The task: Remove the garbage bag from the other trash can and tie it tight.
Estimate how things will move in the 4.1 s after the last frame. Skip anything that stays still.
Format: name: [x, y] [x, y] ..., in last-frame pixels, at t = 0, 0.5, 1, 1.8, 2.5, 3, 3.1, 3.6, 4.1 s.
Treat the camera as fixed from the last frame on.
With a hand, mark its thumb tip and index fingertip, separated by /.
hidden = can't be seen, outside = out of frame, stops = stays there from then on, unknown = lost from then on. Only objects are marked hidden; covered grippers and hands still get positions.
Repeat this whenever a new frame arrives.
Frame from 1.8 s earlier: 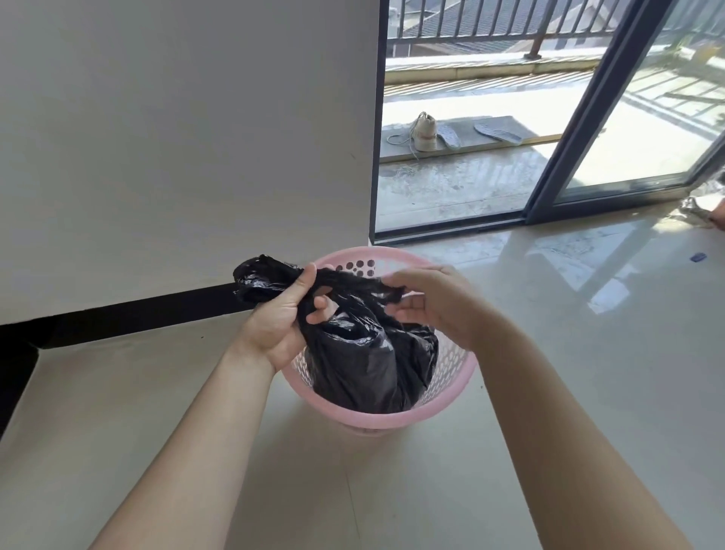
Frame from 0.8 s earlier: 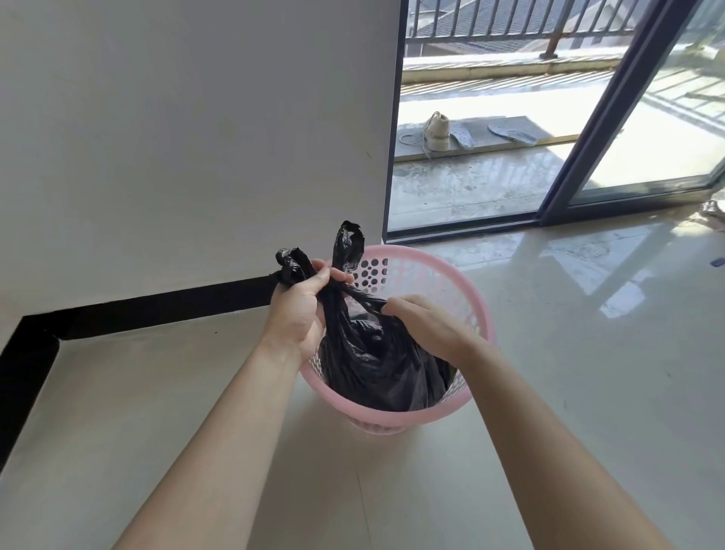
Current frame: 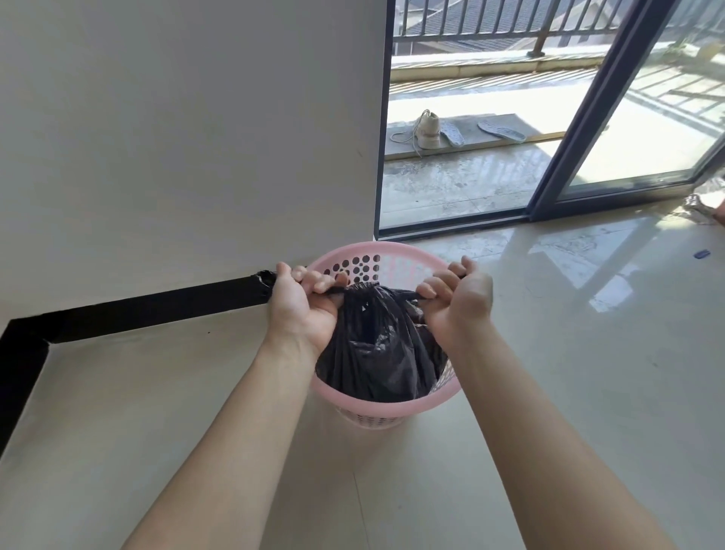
filled black garbage bag: [377, 346] [378, 342] [376, 344] [374, 337] [373, 343] [369, 346] [368, 351] [365, 353] [363, 357]
left hand: [281, 265]/[300, 278] [286, 256]/[291, 280] [328, 251]/[327, 289] [349, 279]/[349, 282] [343, 276]/[355, 281] [329, 275]/[343, 277] [340, 286]/[351, 286] [333, 277]/[342, 277] [346, 283]/[362, 291]
right hand: [462, 265]/[465, 278] [502, 255]/[485, 270] [446, 213]/[420, 240] [428, 249]/[418, 269] [390, 279]/[395, 299] [383, 281]/[386, 299] [375, 293]/[381, 308] [367, 303]/[368, 310] [355, 305]/[353, 315]

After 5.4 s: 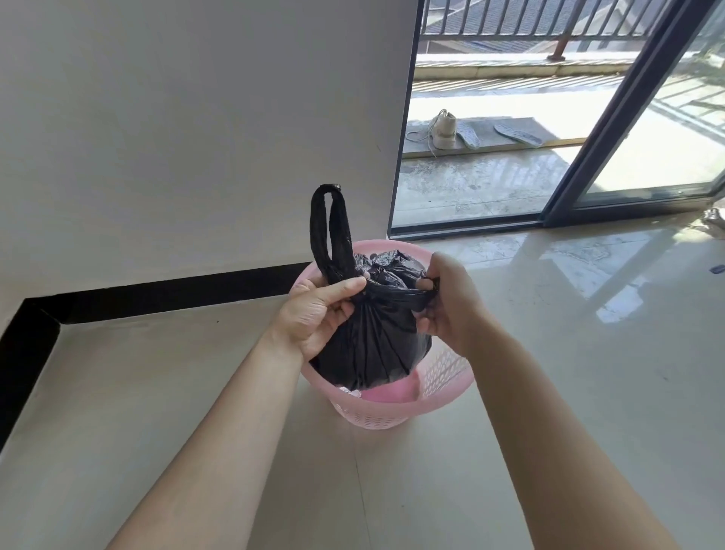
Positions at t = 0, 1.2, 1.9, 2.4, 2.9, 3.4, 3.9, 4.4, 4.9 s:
filled black garbage bag: [374, 327] [376, 347] [382, 330] [381, 340] [377, 346] [374, 344] [368, 341] [377, 341] [410, 183]
left hand: [363, 286]/[363, 270] [359, 298]/[360, 278] [360, 277]/[361, 266] [353, 294]/[343, 275] [357, 279]/[356, 265] [308, 257]/[313, 275] [311, 218]/[271, 173] [345, 312]/[342, 307] [354, 158]/[359, 132]
right hand: [422, 275]/[422, 285] [376, 301]/[395, 313] [376, 294]/[385, 299] [379, 291]/[382, 292] [383, 287]/[378, 283] [404, 285]/[405, 280] [393, 275]/[396, 271] [383, 296]/[394, 285] [430, 137]/[424, 103]

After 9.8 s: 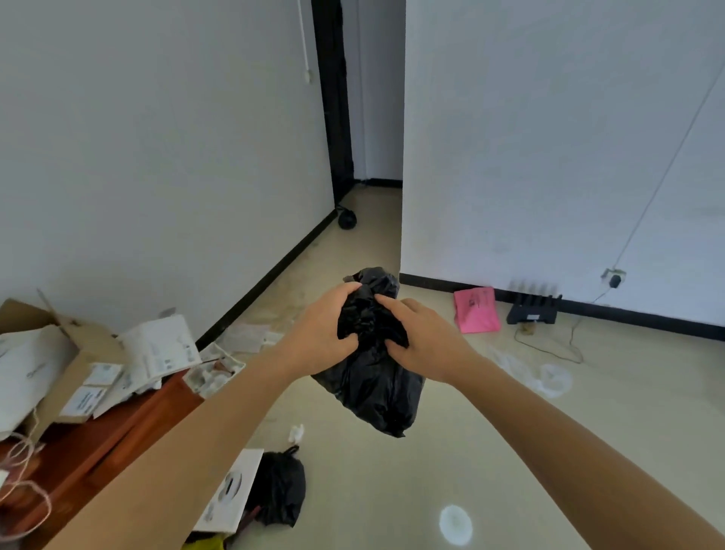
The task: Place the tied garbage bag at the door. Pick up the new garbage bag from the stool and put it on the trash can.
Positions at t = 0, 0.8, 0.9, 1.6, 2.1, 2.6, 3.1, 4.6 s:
filled black garbage bag: [372, 357] [336, 175] [341, 171] [333, 145] [334, 137] [335, 173] [334, 213] hidden
left hand: [361, 331]/[364, 283] [328, 170]/[326, 161] [333, 167]/[331, 159] [326, 143]/[324, 139] [329, 134]/[329, 132] [327, 172]/[327, 173] [328, 211]/[328, 212] [282, 110]/[274, 102]
right hand: [385, 337]/[376, 289] [343, 168]/[339, 155] [346, 165]/[344, 153] [337, 143]/[334, 135] [338, 136]/[337, 129] [339, 173]/[337, 172] [338, 211]/[337, 211] [263, 114]/[253, 102]

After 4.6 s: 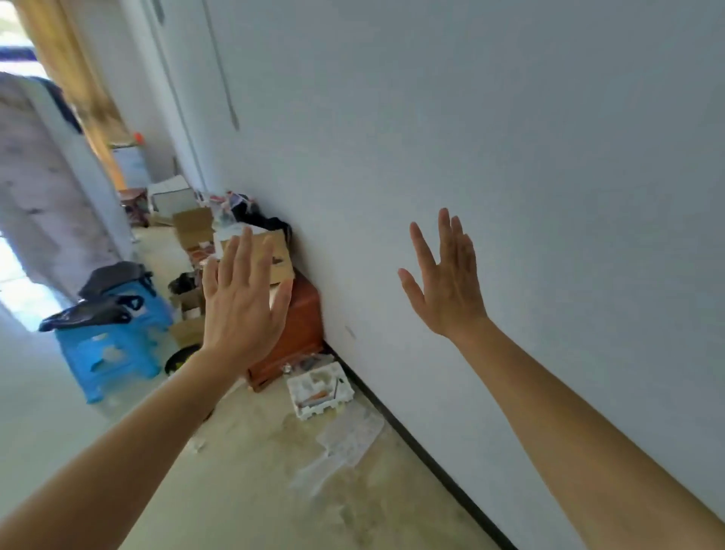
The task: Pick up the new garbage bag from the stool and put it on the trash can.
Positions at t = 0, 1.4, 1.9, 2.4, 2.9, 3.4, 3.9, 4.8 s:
empty black garbage bag: [91, 313] [91, 313] [91, 313] [91, 313] [91, 313] [72, 292] outside outside
left hand: [286, 278]/[265, 238] outside outside [30, 252]/[32, 250] [66, 315]/[73, 309] [46, 289]/[52, 290] outside outside
right hand: [405, 271]/[419, 225] [1, 247]/[3, 230] [40, 236]/[49, 228] [71, 253]/[83, 250] [94, 305]/[110, 300] [80, 286]/[82, 287] outside outside

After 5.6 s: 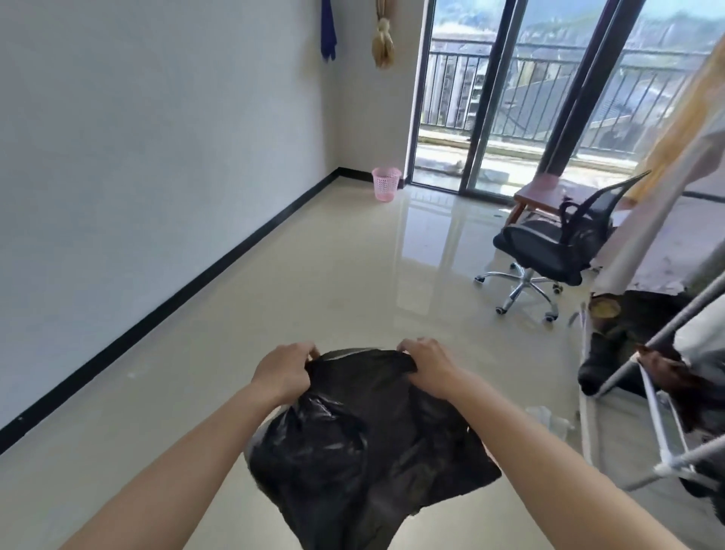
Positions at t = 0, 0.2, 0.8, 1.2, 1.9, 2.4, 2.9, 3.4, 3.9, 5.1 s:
empty black garbage bag: [365, 437] [392, 348] [408, 211] [396, 176] [398, 135] [387, 128] [384, 143] [387, 161] [380, 191] [385, 184]
left hand: [296, 371]/[318, 357] [339, 269]/[346, 268] [387, 161]/[393, 157] [371, 130]/[373, 132] [381, 102]/[386, 99] [369, 104]/[370, 104] [376, 123]/[379, 127] [377, 144]/[381, 143] [375, 171]/[379, 170] [374, 168]/[376, 167]
right hand: [403, 375]/[395, 352] [450, 288]/[446, 279] [434, 163]/[436, 167] [413, 139]/[414, 131] [419, 105]/[419, 106] [403, 101]/[406, 104] [396, 120]/[397, 122] [399, 139]/[396, 139] [388, 177]/[390, 180] [397, 167]/[397, 170]

